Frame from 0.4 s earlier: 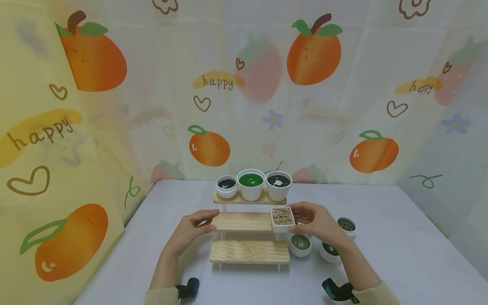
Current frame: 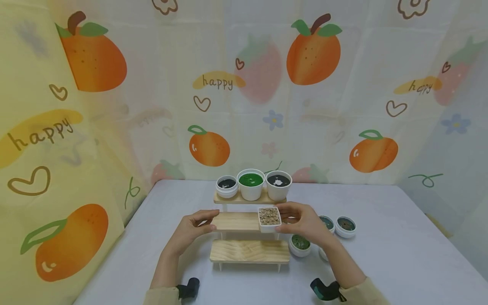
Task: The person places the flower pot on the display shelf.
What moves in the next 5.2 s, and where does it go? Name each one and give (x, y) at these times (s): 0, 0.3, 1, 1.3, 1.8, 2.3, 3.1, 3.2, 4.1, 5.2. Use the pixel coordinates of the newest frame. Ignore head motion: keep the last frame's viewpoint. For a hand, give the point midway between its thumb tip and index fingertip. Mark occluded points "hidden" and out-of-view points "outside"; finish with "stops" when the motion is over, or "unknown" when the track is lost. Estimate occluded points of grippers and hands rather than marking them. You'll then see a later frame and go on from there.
square white pot with pebbles: (269, 219) (257, 216) (234, 214) (229, 213) (225, 214) stops
right hand: (270, 217) (258, 215) (236, 213) (230, 213) (226, 213) (226, 214) (226, 214) (227, 214) (256, 216) (303, 215)

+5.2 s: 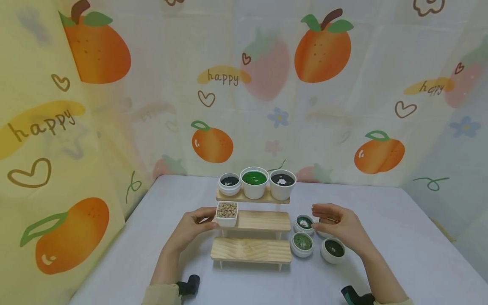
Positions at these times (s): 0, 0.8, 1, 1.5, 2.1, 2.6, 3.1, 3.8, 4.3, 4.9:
round white pot with dark green top: (333, 250) (333, 250) (333, 250) (333, 250) (334, 250) (333, 250) (333, 249) (333, 242) (327, 232) (315, 224)
right hand: (306, 215) (329, 227) (330, 232) (331, 241) (329, 246) (328, 247) (329, 247) (329, 239) (322, 230) (311, 222)

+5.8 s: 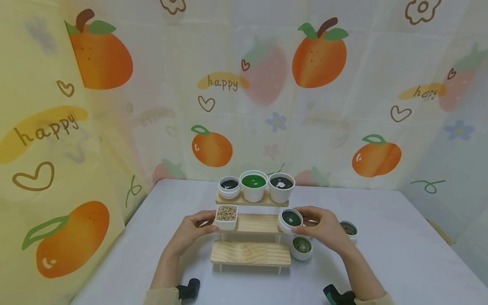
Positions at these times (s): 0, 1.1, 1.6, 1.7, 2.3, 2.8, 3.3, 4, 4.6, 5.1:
round white pot with dark green top: (291, 220) (261, 219) (255, 218) (254, 218) (251, 217) stops
right hand: (287, 219) (258, 217) (251, 216) (250, 216) (248, 216) (247, 215) (247, 216) (259, 216) (276, 217) (287, 220)

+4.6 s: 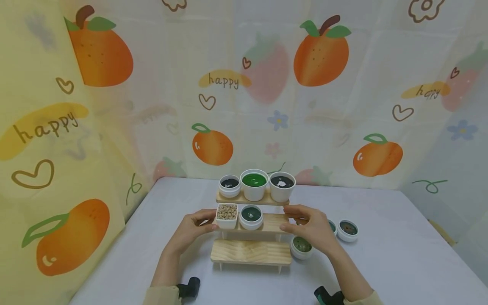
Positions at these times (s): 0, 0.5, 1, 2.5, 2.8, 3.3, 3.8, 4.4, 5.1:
round white pot with light green top: (301, 247) (301, 247) (301, 247) (301, 246) (302, 246) (301, 246) (301, 247) (308, 237) (304, 223)
right hand: (277, 216) (287, 219) (296, 225) (298, 241) (297, 242) (297, 243) (297, 244) (302, 234) (299, 221)

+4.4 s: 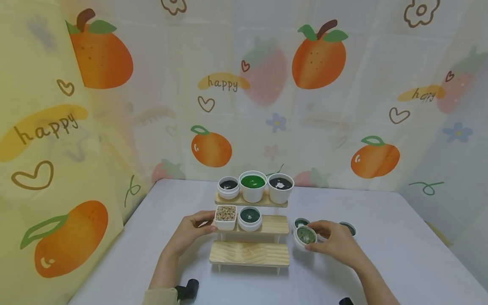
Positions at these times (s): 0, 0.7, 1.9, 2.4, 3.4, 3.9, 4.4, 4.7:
round white pot with light green top: (306, 237) (302, 224) (277, 220) stops
right hand: (300, 235) (298, 222) (273, 218) (272, 217) (271, 216) (280, 213) (304, 207) (319, 208)

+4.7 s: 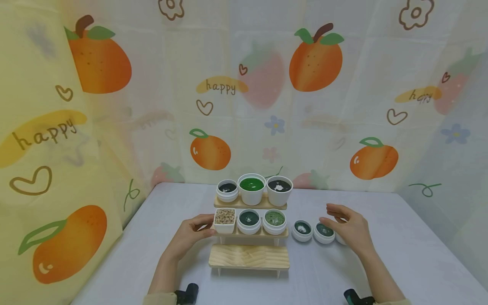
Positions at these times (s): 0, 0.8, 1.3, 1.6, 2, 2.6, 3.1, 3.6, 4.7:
round white pot with brown-centered green top: (341, 238) (341, 238) (341, 238) (341, 238) (345, 233) (346, 234) (346, 233) (347, 231) (345, 218)
right hand: (318, 210) (339, 214) (342, 218) (343, 223) (343, 229) (341, 231) (341, 231) (343, 227) (342, 215)

